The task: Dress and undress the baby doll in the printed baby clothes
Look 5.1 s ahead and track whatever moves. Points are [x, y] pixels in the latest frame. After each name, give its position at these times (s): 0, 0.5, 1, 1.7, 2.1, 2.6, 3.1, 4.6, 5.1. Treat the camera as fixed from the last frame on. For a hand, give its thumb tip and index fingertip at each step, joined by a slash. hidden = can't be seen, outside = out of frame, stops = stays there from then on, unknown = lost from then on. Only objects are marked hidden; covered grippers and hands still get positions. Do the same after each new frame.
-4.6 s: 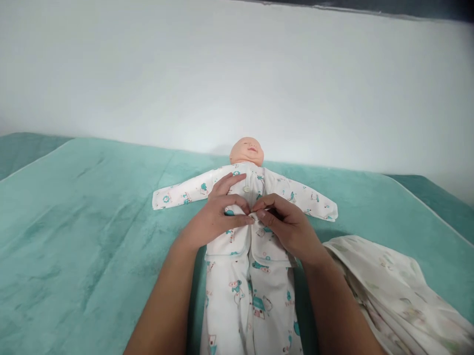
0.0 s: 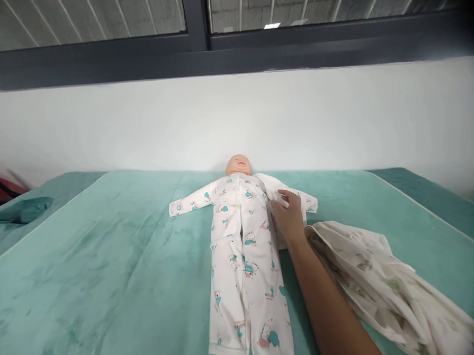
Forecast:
printed baby shirt: [238, 200] [238, 201] [232, 210] [217, 209] [213, 216] stops
right hand: [274, 202]/[279, 192] [275, 200]/[279, 191] [249, 199]/[249, 187] [247, 203]/[248, 189] [215, 192]/[220, 188] [213, 203]/[213, 195] unknown

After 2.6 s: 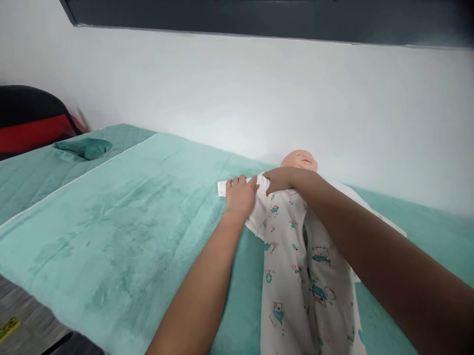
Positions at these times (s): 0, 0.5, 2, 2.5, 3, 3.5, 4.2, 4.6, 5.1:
baby doll: [298, 207] hidden [309, 206] [313, 202] [313, 202] [299, 196] [302, 194] [290, 192] [299, 196]
printed baby shirt: [261, 205] [265, 204] [269, 207] [266, 206] [357, 229] [354, 236] [348, 229] [346, 230] [379, 237]
printed baby pants: [306, 276] [306, 276] [306, 276] [306, 276] [306, 276] [306, 276] [306, 276] [306, 276] [303, 262]
left hand: [256, 186]/[255, 179] [247, 182]/[251, 182] [258, 185]/[256, 180] [256, 182]/[256, 175] [329, 187]/[329, 182] [348, 205]/[343, 204] [337, 179]/[339, 181] [336, 185]/[332, 181] [299, 183]/[294, 173]

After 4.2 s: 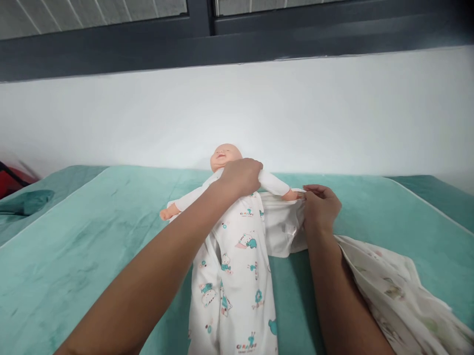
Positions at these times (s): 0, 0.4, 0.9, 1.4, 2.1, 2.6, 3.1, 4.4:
printed baby shirt: [282, 221] [281, 221] [276, 240] stops
printed baby pants: [233, 273] [233, 273] [235, 266] [235, 273] [236, 276] [238, 288] [235, 287] [236, 283]
left hand: [252, 183]/[256, 183] [258, 186]/[257, 183] [221, 194]/[220, 186] [225, 200]/[218, 204] [223, 200]/[217, 208] [214, 244]/[211, 228] [212, 238]/[206, 237] [210, 255]/[205, 256]
right hand: [306, 195]/[307, 187] [314, 198]/[319, 187] [247, 198]/[248, 190] [242, 205]/[251, 203] [243, 203]/[261, 213] [254, 244]/[250, 232] unknown

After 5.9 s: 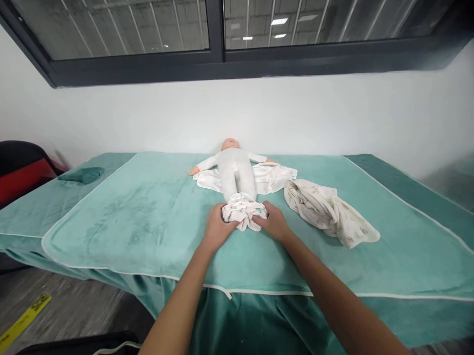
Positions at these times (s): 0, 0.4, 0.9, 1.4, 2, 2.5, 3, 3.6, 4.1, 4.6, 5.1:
baby doll: [235, 167] [235, 167] [235, 167] [235, 167] [235, 167] [235, 167] [235, 167] [235, 167] [234, 171] [216, 163] [173, 171]
printed baby pants: [243, 212] [241, 229] [245, 256] [236, 236] [233, 237] [232, 216] [225, 202] [214, 219] [215, 212] stops
left hand: [240, 220]/[229, 207] [218, 230]/[218, 221] [210, 229]/[205, 230] [206, 250]/[189, 234] [192, 219]/[172, 224] [179, 163]/[172, 168] [231, 208]/[225, 184] [203, 198]/[200, 190] [228, 181]/[228, 180] [207, 161]/[210, 163] [162, 172]/[169, 175]
right hand: [251, 217]/[259, 215] [260, 225]/[253, 220] [289, 274]/[255, 247] [240, 223]/[266, 213] [263, 210]/[282, 207] [268, 163]/[286, 176] [216, 153]/[226, 150] [228, 174]/[229, 168] [233, 147]/[241, 147] [208, 142]/[210, 147] [177, 149]/[182, 150]

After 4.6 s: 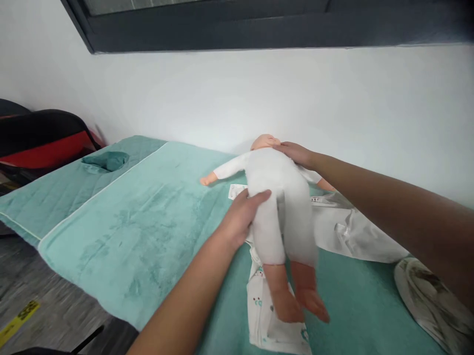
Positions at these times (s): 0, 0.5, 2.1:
baby doll: [277, 188] [199, 180] [198, 231]
printed baby shirt: [331, 222] [331, 222] [311, 278]
printed baby pants: [268, 301] [268, 301] outside
left hand: [272, 192]/[272, 190] [193, 187]/[200, 190] outside/[316, 323]
right hand: [267, 149]/[264, 154] [218, 150]/[221, 150] outside/[302, 306]

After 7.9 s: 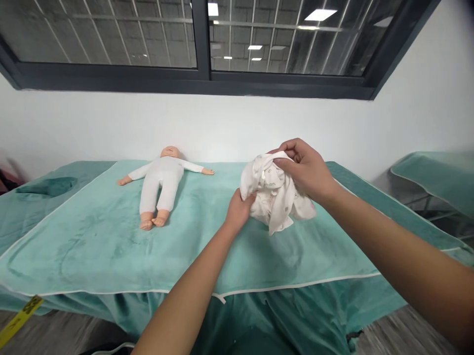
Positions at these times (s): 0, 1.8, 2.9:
printed baby shirt: hidden [317, 213] [331, 212]
cream patterned cloth: [276, 190] [234, 217] [223, 186]
left hand: [257, 193]/[254, 186] [216, 211]/[205, 204] [176, 180]/[186, 174]
right hand: [275, 161]/[276, 155] [317, 219]/[322, 221] [270, 173]/[258, 171]

